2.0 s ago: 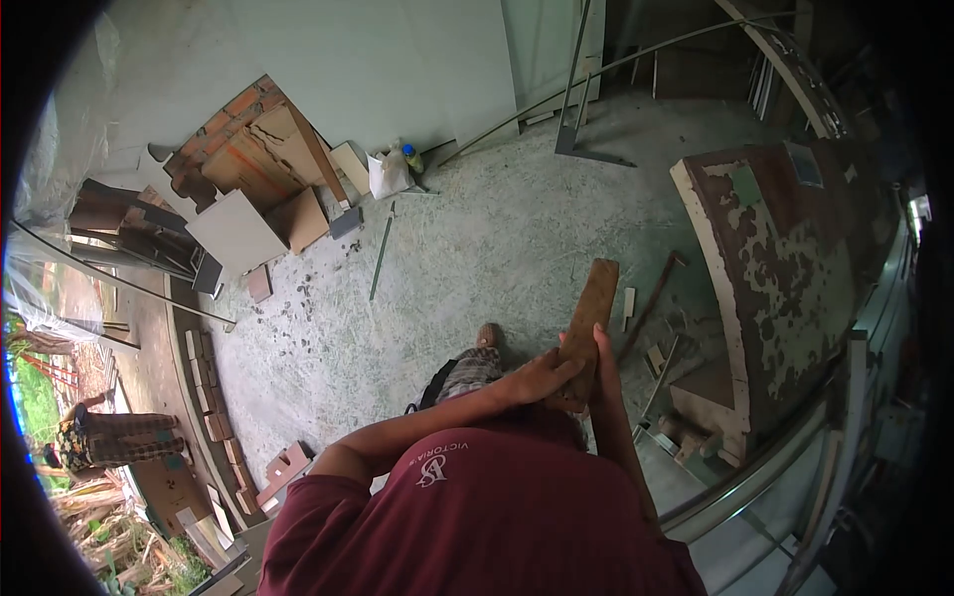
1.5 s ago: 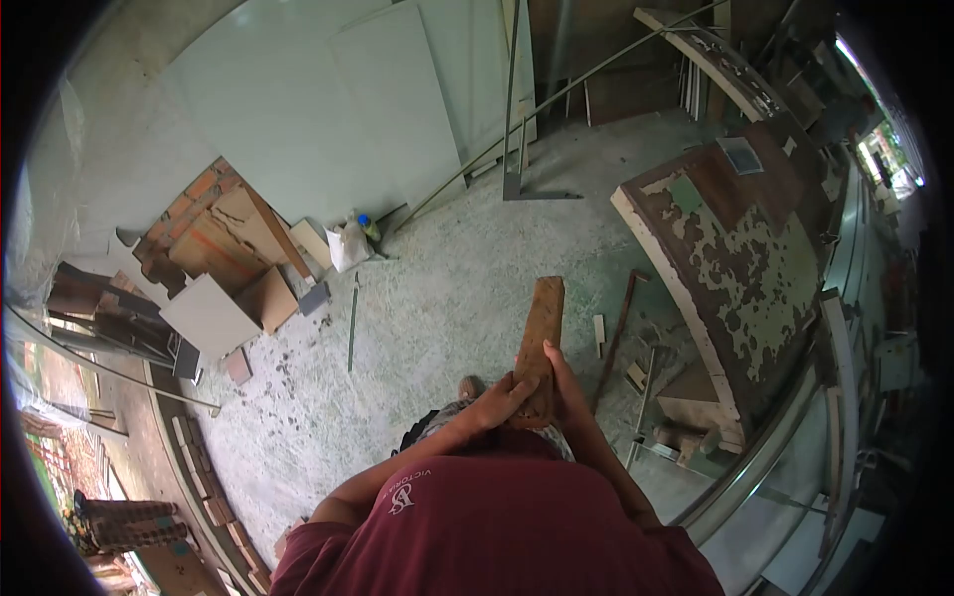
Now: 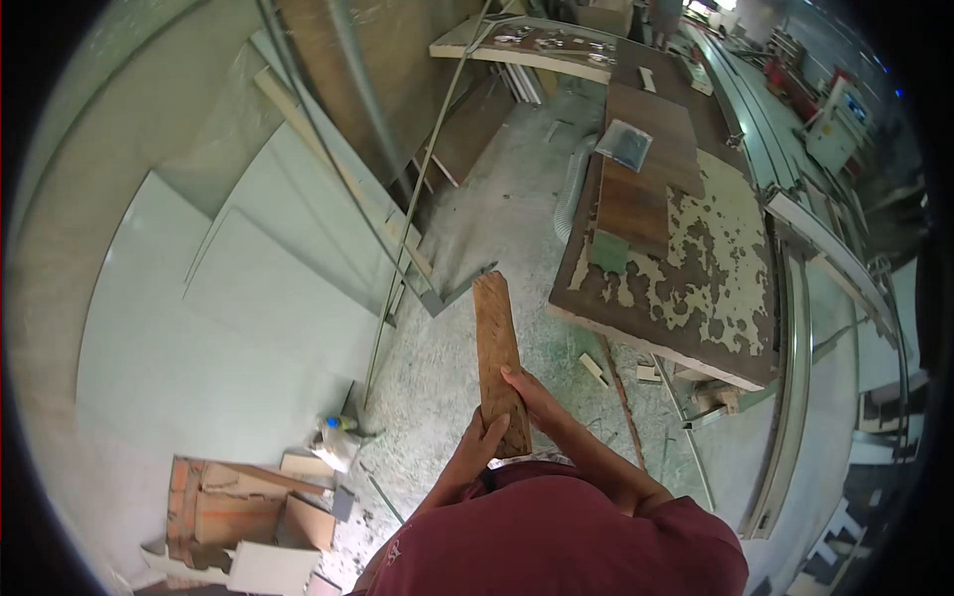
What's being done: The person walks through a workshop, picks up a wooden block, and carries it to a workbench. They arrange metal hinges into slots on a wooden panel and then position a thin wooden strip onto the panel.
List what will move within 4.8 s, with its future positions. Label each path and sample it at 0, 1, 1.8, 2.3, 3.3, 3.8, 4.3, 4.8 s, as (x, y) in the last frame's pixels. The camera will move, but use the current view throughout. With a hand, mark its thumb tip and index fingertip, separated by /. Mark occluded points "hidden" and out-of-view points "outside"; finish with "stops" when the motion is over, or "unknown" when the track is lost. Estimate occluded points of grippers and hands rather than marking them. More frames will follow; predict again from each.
long wooden block: (499, 362) (514, 189) (507, 151) (546, 126) (554, 125) (558, 125) (562, 112) (575, 105)
phone in clear plastic bag: (623, 145) (623, 145) (624, 138) (628, 147) (672, 200) (686, 218) (696, 219) (694, 220)
left hand: (505, 414)/(497, 403) (499, 204)/(502, 211) (494, 147)/(498, 161) (539, 118)/(540, 133) unknown
right hand: (505, 367)/(490, 370) (509, 174)/(509, 190) (600, 132)/(633, 130) (617, 138)/(642, 136) (662, 186)/(689, 190) (677, 204)/(705, 211) (688, 207)/(712, 208) (574, 96)/(571, 106)

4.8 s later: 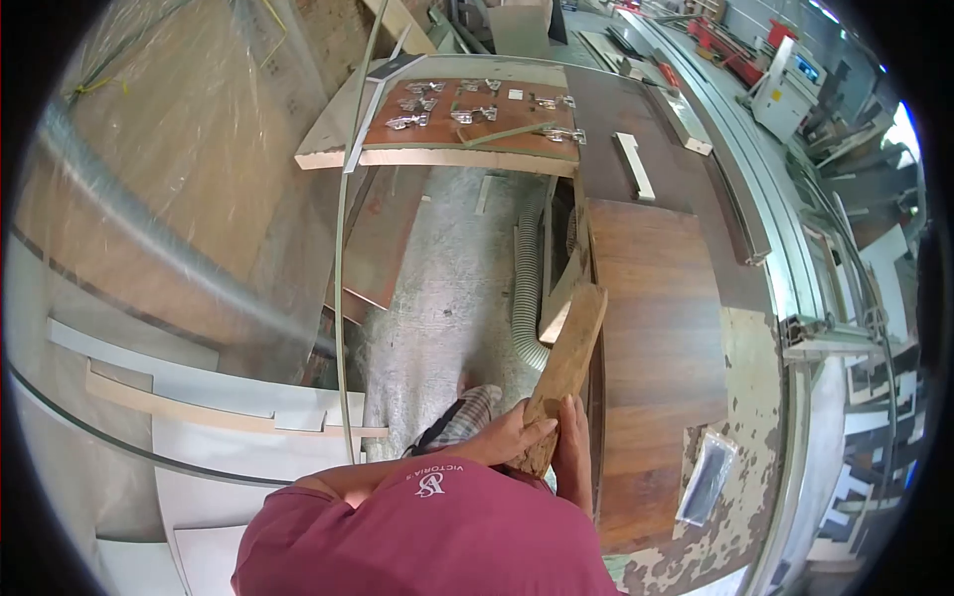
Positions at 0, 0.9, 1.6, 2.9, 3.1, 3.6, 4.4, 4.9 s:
long wooden block: (563, 375) (678, 277) (738, 544) (722, 541) stops
thin brown wooden strip with green edge: (502, 130) (502, 130) (502, 130) (511, 127) (512, 123) (529, 131) (637, 241) (590, 225)
left hand: (550, 423)/(546, 402) (538, 226)/(551, 222) (627, 302)/(638, 297) (483, 142)/(474, 119) (484, 136)/(474, 116) (490, 134)/(486, 128) (557, 133)/(559, 121) (554, 130)/(563, 127)
right hand: (567, 399)/(557, 387) (667, 271)/(666, 288) (717, 542)/(732, 556) (556, 183)/(557, 179) (523, 185)/(523, 183) (531, 151)/(534, 159) (644, 206)/(644, 223) (592, 191)/(600, 215)

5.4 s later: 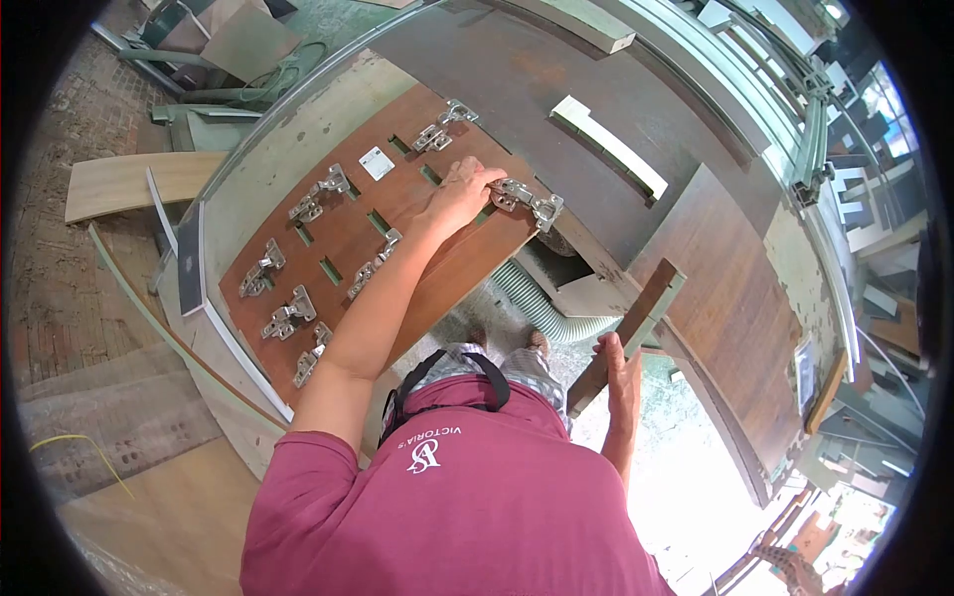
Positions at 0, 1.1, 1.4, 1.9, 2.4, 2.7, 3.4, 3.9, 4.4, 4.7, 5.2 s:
thin brown wooden strip with green edge: (626, 338) (600, 347) (592, 342) (593, 347) (600, 351) (597, 347) (549, 320) (505, 318) (516, 325) (504, 329) (479, 324)
metal cabinet hinge: (443, 125) (443, 125) (443, 125) (447, 118) (435, 115) (435, 117) (425, 111) stops
left hand: (487, 190)/(501, 172) (543, 210)/(541, 186) (540, 208)/(536, 187) (452, 131)/(441, 108) (426, 110)/(438, 107) (425, 112)/(436, 108) (288, 177)/(289, 158) (318, 199)/(318, 187) (316, 206)/(322, 190) (301, 208)/(310, 188) (229, 286)/(230, 271)
right hand: (613, 334)/(608, 339) (585, 342)/(589, 344) (574, 341)/(585, 339) (577, 345)/(588, 342) (583, 349)/(594, 349) (578, 348)/(590, 346) (546, 330)/(560, 326) (512, 336)/(526, 322) (517, 342)/(536, 321) (510, 345)/(525, 320) (497, 344)/(507, 320)

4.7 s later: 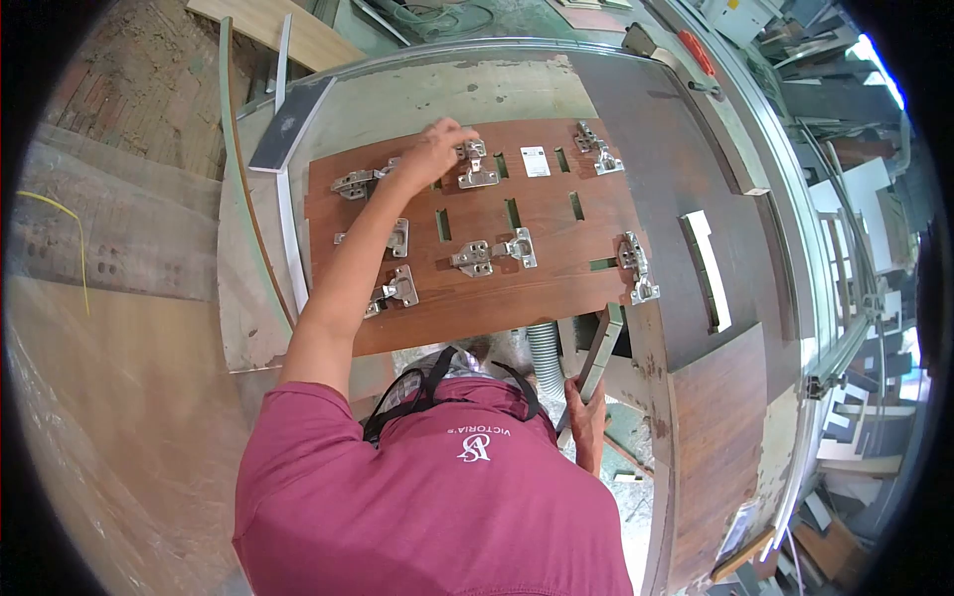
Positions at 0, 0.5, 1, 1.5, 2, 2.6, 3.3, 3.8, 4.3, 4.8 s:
thin brown wooden strip with green edge: (592, 372) (577, 356) (563, 360) (563, 361) (561, 362) (567, 373) (593, 414) (603, 423) (589, 414) (580, 411)
metal cabinet hinge: (362, 180) (362, 180) (371, 184) (350, 189) (341, 183) stops
metal cabinet hinge: (493, 253) (493, 253) (493, 253) (493, 253) (493, 253) (493, 253) (521, 264) (568, 272) stops
left hand: (455, 153)/(474, 142) (335, 173)/(343, 160) (355, 175)/(355, 169) (347, 176)/(350, 171) (343, 182)/(336, 154) (352, 229)/(346, 216) (516, 269)/(526, 259) (565, 282)/(582, 278) (466, 288)/(478, 268) (355, 307)/(352, 295)
right hand: (567, 383)/(586, 370) (555, 377)/(570, 361) (540, 382)/(562, 354) (541, 382)/(562, 356) (539, 384)/(563, 357) (552, 408)/(572, 376) (574, 434)/(596, 409) (583, 430)/(605, 408) (572, 428)/(585, 411) (562, 427)/(580, 402)

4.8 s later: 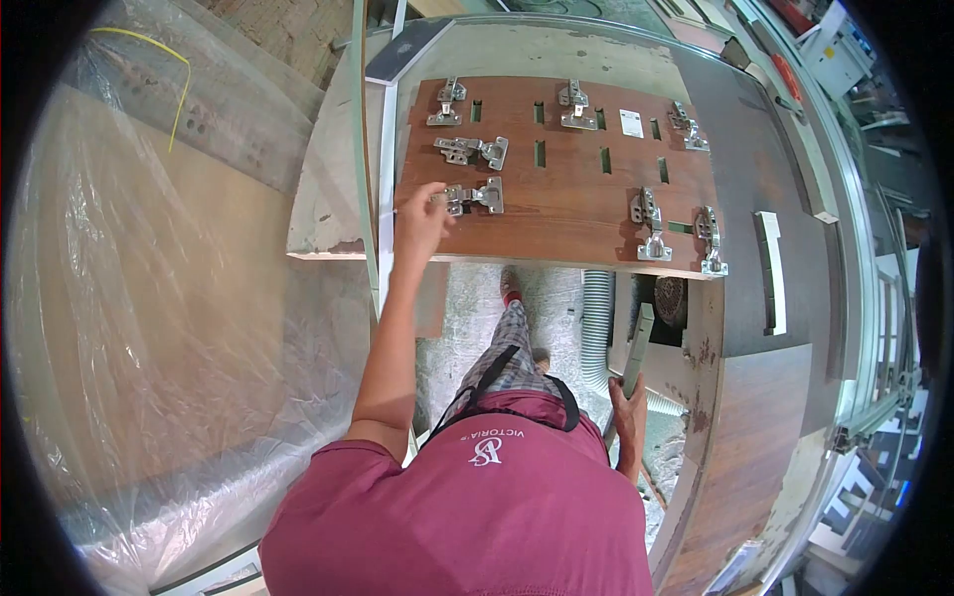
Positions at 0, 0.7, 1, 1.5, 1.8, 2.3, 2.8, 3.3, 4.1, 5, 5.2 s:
thin brown wooden strip with green edge: (630, 372) (622, 372) (619, 372) (614, 368) (617, 367) (617, 382) (619, 383) (615, 377) stops
metal cabinet hinge: (468, 198) (425, 214) (411, 214) (411, 211) (411, 211) (411, 211) (411, 211) (419, 209) stops
metal cabinet hinge: (471, 150) (471, 150) (471, 150) (471, 150) (473, 150) (554, 210) (581, 213) stops
left hand: (443, 196)/(442, 187) (429, 221)/(426, 213) (412, 223)/(410, 218) (419, 181)/(425, 173) (484, 145)/(478, 142) (566, 218)/(558, 210) (595, 226)/(586, 214) (446, 203)/(434, 185) (426, 209)/(411, 193) stops

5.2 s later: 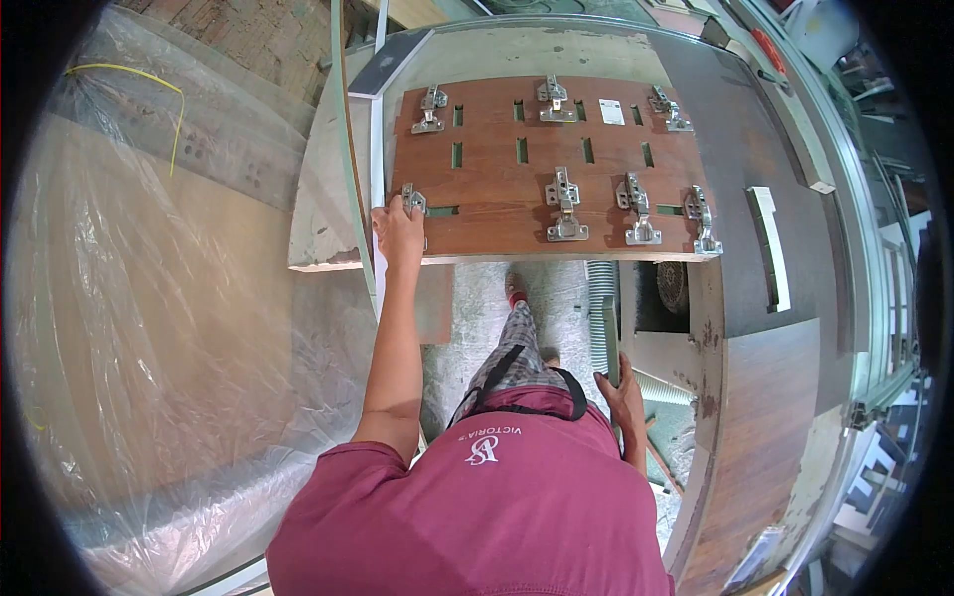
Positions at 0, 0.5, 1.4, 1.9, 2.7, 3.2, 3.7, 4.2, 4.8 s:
thin brown wooden strip with green edge: (613, 365) (613, 367) (615, 374) (607, 365) (607, 370) (608, 369) (626, 364) (693, 379) (690, 329)
left hand: (417, 210)/(403, 201) (420, 211)/(401, 198) (572, 216)/(565, 194) (564, 218)/(559, 194) (564, 217)/(560, 194) (568, 215)/(545, 181) (570, 222)/(549, 190) (567, 204)/(541, 165) (722, 292)/(708, 264)
right hand: (597, 376)/(623, 351) (597, 378)/(622, 354) (598, 380)/(626, 358) (590, 380)/(619, 358) (590, 383)/(619, 360) (592, 383)/(616, 360) (608, 376)/(631, 360) (708, 391)/(680, 361) (733, 335)/(672, 320)

